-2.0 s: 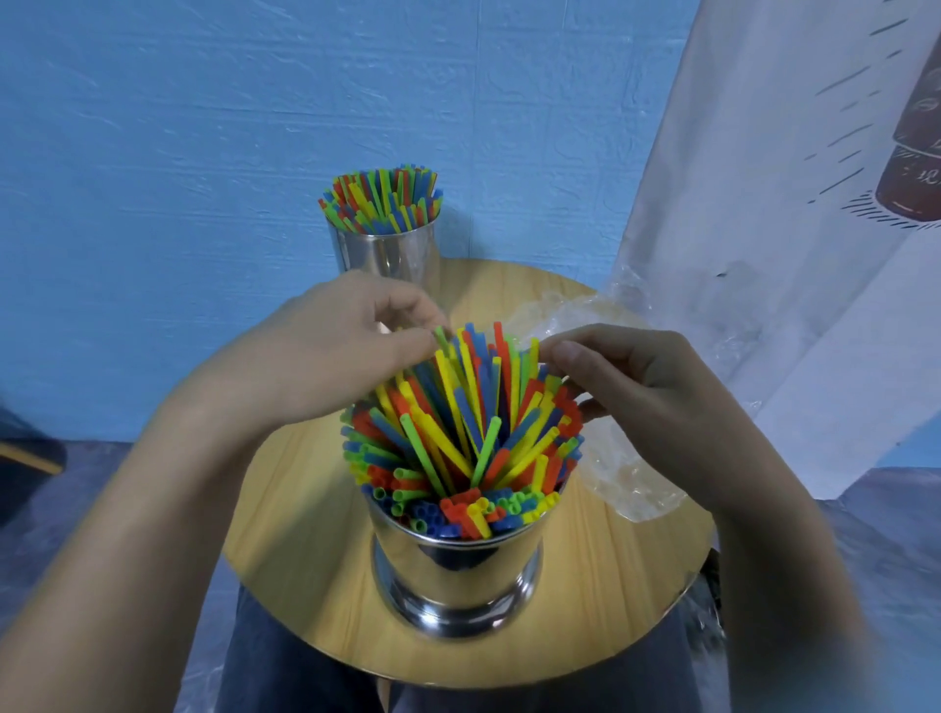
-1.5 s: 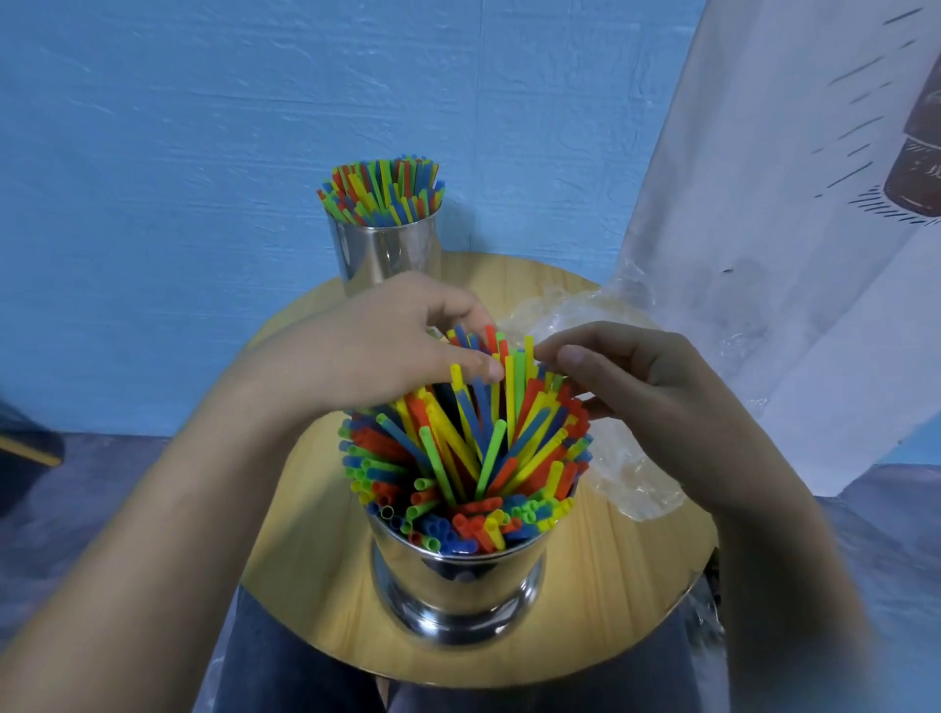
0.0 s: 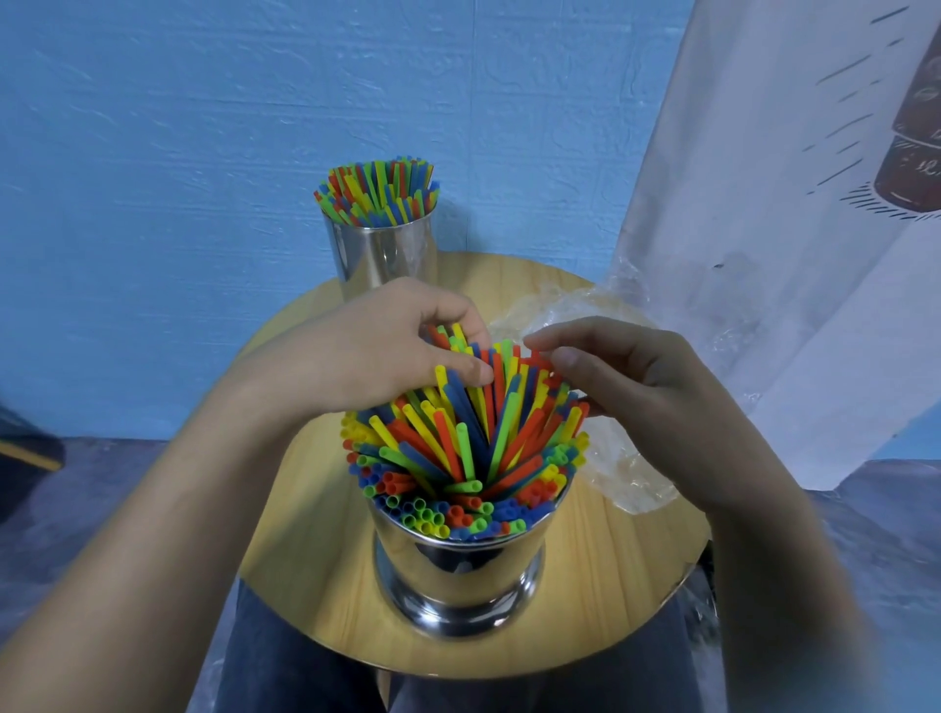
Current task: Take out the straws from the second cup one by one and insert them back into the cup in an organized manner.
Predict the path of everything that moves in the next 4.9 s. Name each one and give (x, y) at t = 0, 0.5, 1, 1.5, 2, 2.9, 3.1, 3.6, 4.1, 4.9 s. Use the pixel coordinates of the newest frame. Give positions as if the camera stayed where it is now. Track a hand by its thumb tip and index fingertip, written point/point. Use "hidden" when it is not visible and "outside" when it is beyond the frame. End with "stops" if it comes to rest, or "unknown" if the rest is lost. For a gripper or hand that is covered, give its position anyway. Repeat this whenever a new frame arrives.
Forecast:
blue straw: hidden hidden hidden (444, 300) (525, 278) (594, 341) (588, 340) (534, 364) hidden hidden
blue straw: hidden hidden hidden hidden hidden hidden hidden (491, 343) (446, 221) (621, 300)
left hand: (507, 373)/(497, 362) (484, 347)/(481, 337) (522, 380)/(523, 363) (369, 147)/(378, 126) (409, 242)/(407, 244) (513, 369)/(528, 352) (516, 365)/(518, 354) (503, 255)/(486, 257) (300, 101)/(310, 125) (432, 306)/(448, 308)
right hand: (567, 353)/(532, 353) (581, 361)/(547, 356) (576, 360)/(541, 362) (559, 353)/(529, 353) (633, 312)/(625, 303) (631, 290)/(608, 309) (623, 286)/(603, 304) (541, 337)/(553, 305) (539, 344)/(543, 327) (689, 251)/(674, 249)

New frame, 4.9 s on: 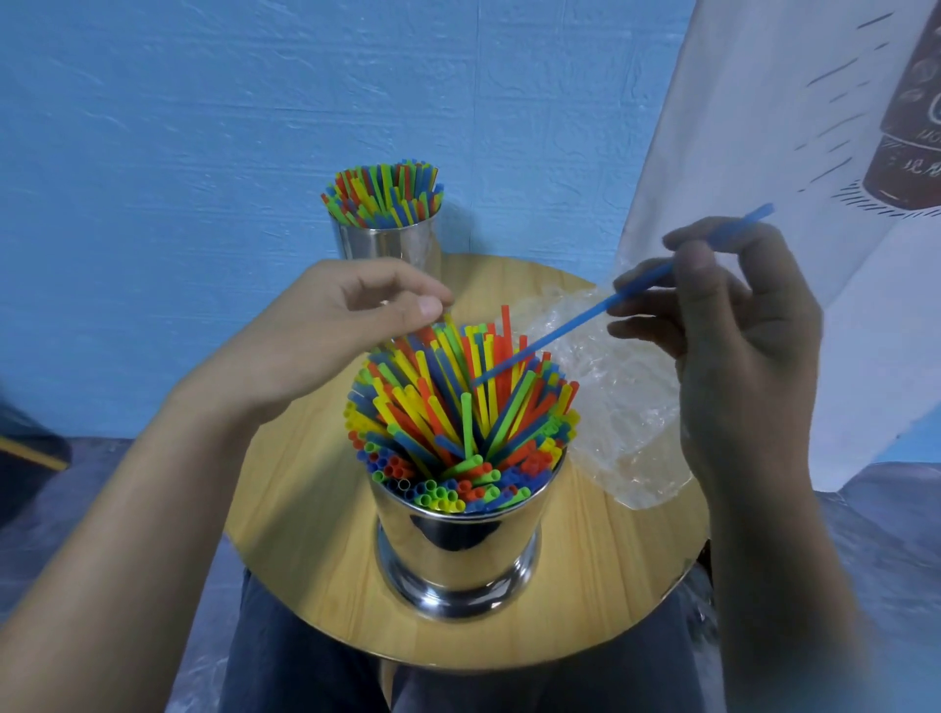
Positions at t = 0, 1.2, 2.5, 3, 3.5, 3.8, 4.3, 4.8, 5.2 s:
shiny metal cup: (457, 548) (457, 548) (446, 555) (449, 560) (451, 562) (451, 561) (450, 582) stops
bunch of colorful straws: (462, 419) (457, 410) (451, 425) (457, 429) (457, 430) (457, 429) (457, 448) stops
left hand: (438, 303)/(453, 306) (449, 323)/(465, 324) (456, 347)/(453, 353) (426, 348)/(452, 336) (410, 336)/(442, 342) (443, 378)/(475, 311) (459, 386)/(482, 318) (486, 376)/(480, 371) (487, 374)/(488, 366)
right hand: (687, 249)/(671, 247) (544, 329)/(513, 325) (535, 365)/(497, 354) (551, 336)/(519, 358) (565, 330)/(520, 357) (558, 364)/(524, 342) (530, 370)/(509, 370) (509, 379)/(494, 383) (498, 376)/(496, 387)

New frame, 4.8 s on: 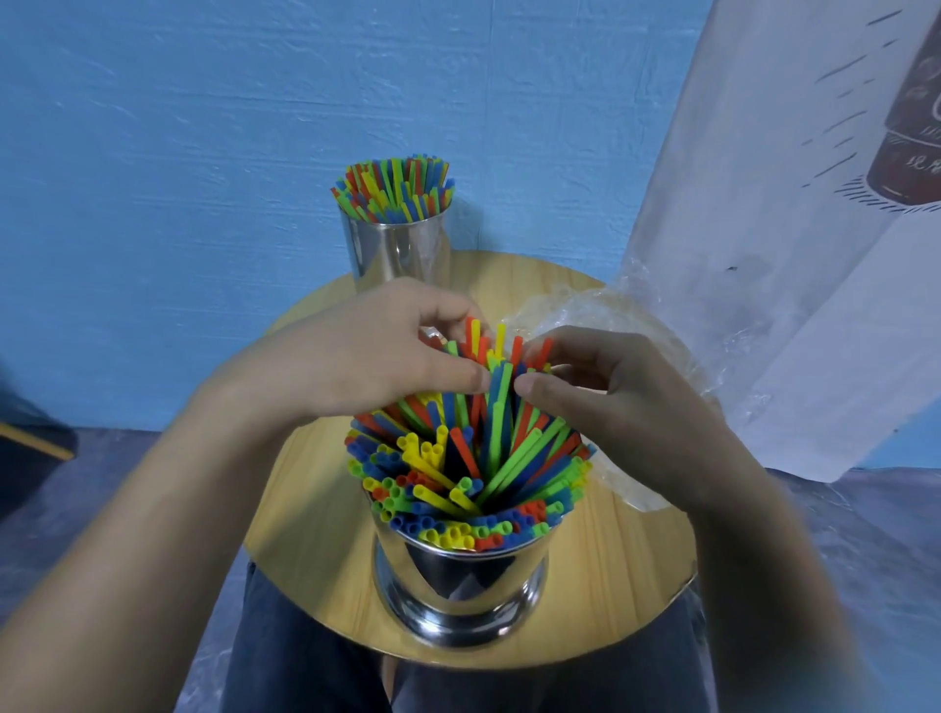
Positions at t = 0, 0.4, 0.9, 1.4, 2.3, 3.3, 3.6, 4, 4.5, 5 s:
green straw: hidden hidden (499, 406) (449, 259) (629, 279) (505, 394) (503, 396) (490, 387) hidden hidden
left hand: (499, 374)/(493, 369) (500, 372)/(501, 364) (507, 361)/(513, 354) (397, 163)/(406, 134) (455, 305)/(445, 310) (483, 385)/(489, 373) (494, 374)/(470, 371) (487, 366)/(509, 335) (467, 335)/(487, 337) (510, 371)/(509, 353)
right hand: (522, 377)/(506, 381) (512, 375)/(509, 385) (534, 367)/(507, 370) (530, 367)/(521, 353) (739, 244)/(701, 255) (513, 368)/(507, 324) (507, 376)/(513, 360) (521, 358)/(510, 346) (543, 379)/(524, 381) (547, 368)/(524, 354)

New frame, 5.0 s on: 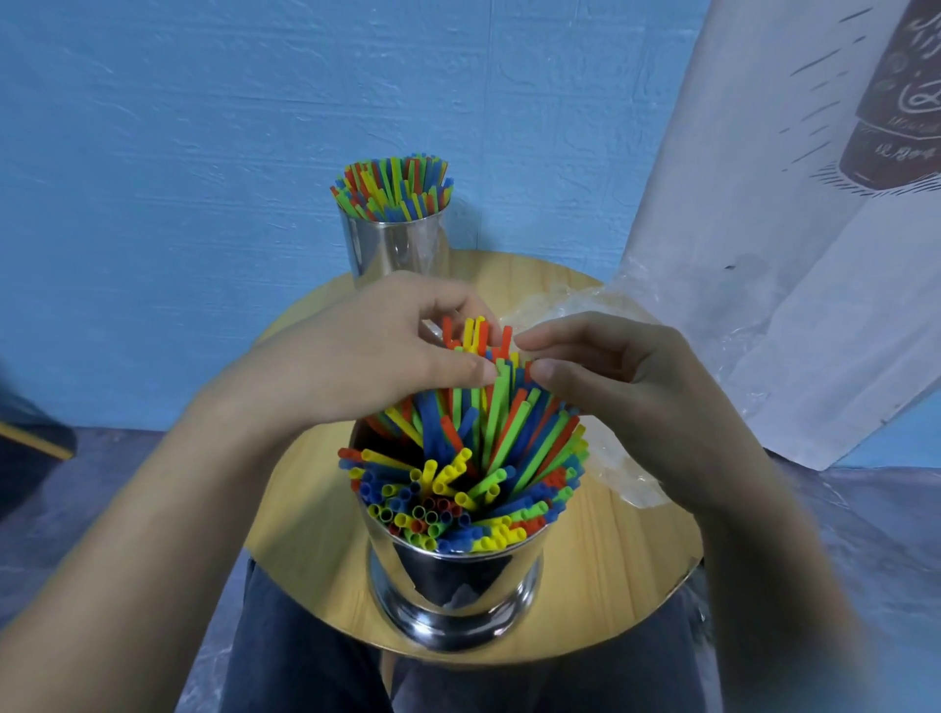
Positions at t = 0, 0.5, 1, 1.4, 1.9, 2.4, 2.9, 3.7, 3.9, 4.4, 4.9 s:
shiny metal cup: (454, 585) (449, 566) (455, 598) (455, 596) (455, 595) (450, 579) stops
red straw: hidden hidden hidden hidden hidden hidden hidden (455, 254) (562, 272) (599, 317) (508, 411)
left hand: (507, 367)/(506, 349) (473, 336)/(466, 326) (496, 405)/(507, 349) (488, 375)/(491, 361) (509, 381)/(510, 365) (489, 373)/(495, 334) (502, 351)/(496, 347) (339, 177)/(341, 171) (399, 239)/(400, 244) (498, 337)/(521, 324) (488, 328)/(514, 344)
right hand: (543, 364)/(521, 351) (559, 361)/(527, 353) (537, 371)/(508, 370) (540, 369)/(522, 371) (549, 368)/(535, 362) (551, 355)/(532, 353) (547, 359)/(528, 363) (569, 334)/(547, 331) (624, 301)/(606, 275) (636, 271)/(633, 257) (540, 337)/(534, 351)

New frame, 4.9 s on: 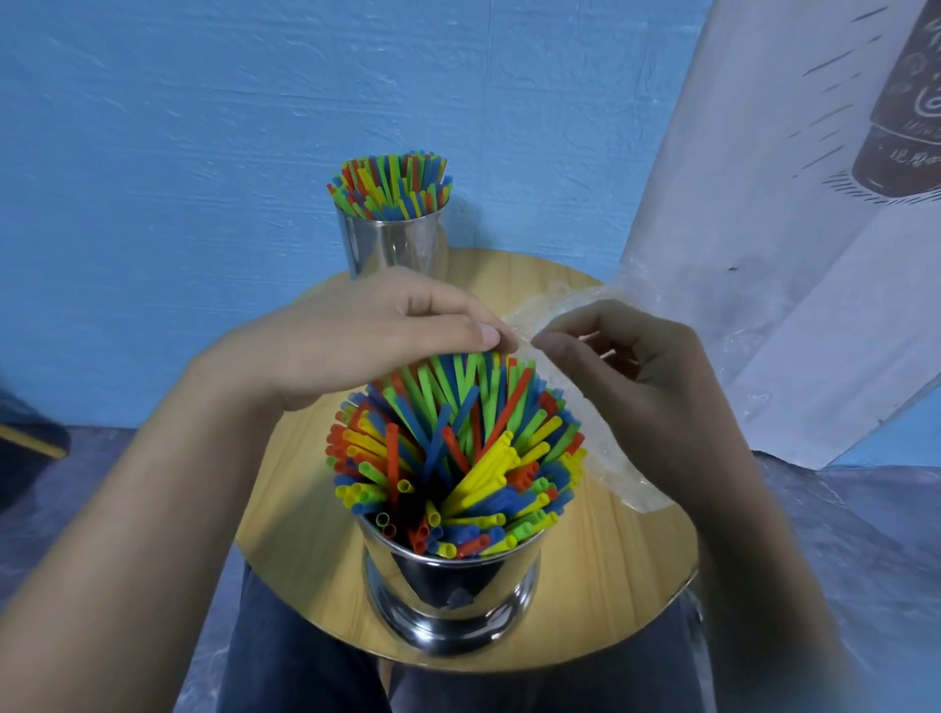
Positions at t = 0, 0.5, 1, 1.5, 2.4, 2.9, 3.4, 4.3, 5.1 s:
shiny metal cup: (450, 591) (450, 591) (450, 591) (450, 591) (450, 591) (444, 584) (437, 537) (456, 589) (451, 605)
bunch of colorful straws: (454, 456) (454, 457) (455, 456) (455, 456) (455, 456) (451, 446) (438, 408) (465, 450) (457, 466)
blue straw: hidden hidden (543, 362) (445, 226) (653, 292) (464, 424) hidden hidden hidden
left hand: (490, 332)/(515, 349) (497, 330)/(520, 351) (543, 360)/(546, 362) (410, 163)/(413, 170) (475, 360)/(511, 344) (439, 333)/(495, 338) (399, 304)/(458, 310) (477, 361)/(474, 366) (480, 380)/(498, 370)
right hand: (543, 342)/(537, 356) (537, 364)/(533, 387) (556, 303)/(552, 324) (524, 356)/(519, 358) (754, 231)/(735, 235) (518, 346)/(498, 369) (500, 400)/(489, 350) (541, 355)/(523, 352) (532, 382)/(510, 382)

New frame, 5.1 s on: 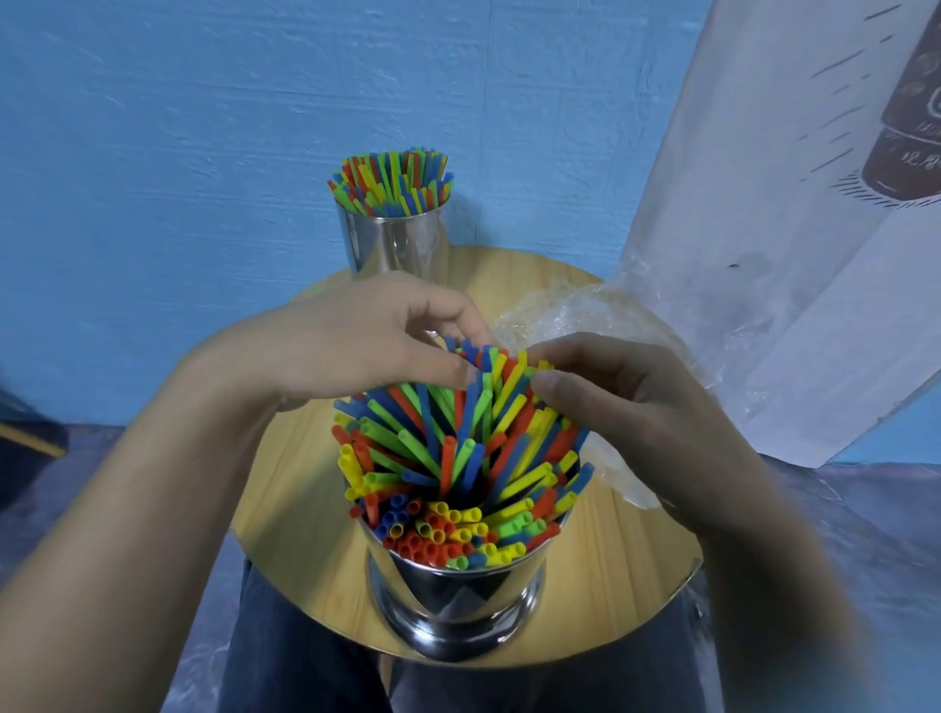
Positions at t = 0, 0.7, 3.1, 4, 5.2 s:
shiny metal cup: (456, 600) (459, 598) (447, 525) stops
bunch of colorful straws: (462, 462) (464, 458) (446, 394) (456, 364) (458, 391)
left hand: (484, 376)/(502, 366) (503, 390)/(514, 381) (427, 434)/(423, 302) (480, 327)/(467, 278) (400, 322)/(431, 289)
right hand: (536, 377)/(514, 378) (581, 363)/(553, 347) (444, 485)/(429, 362) (427, 362)/(455, 309) (483, 452)/(493, 319)

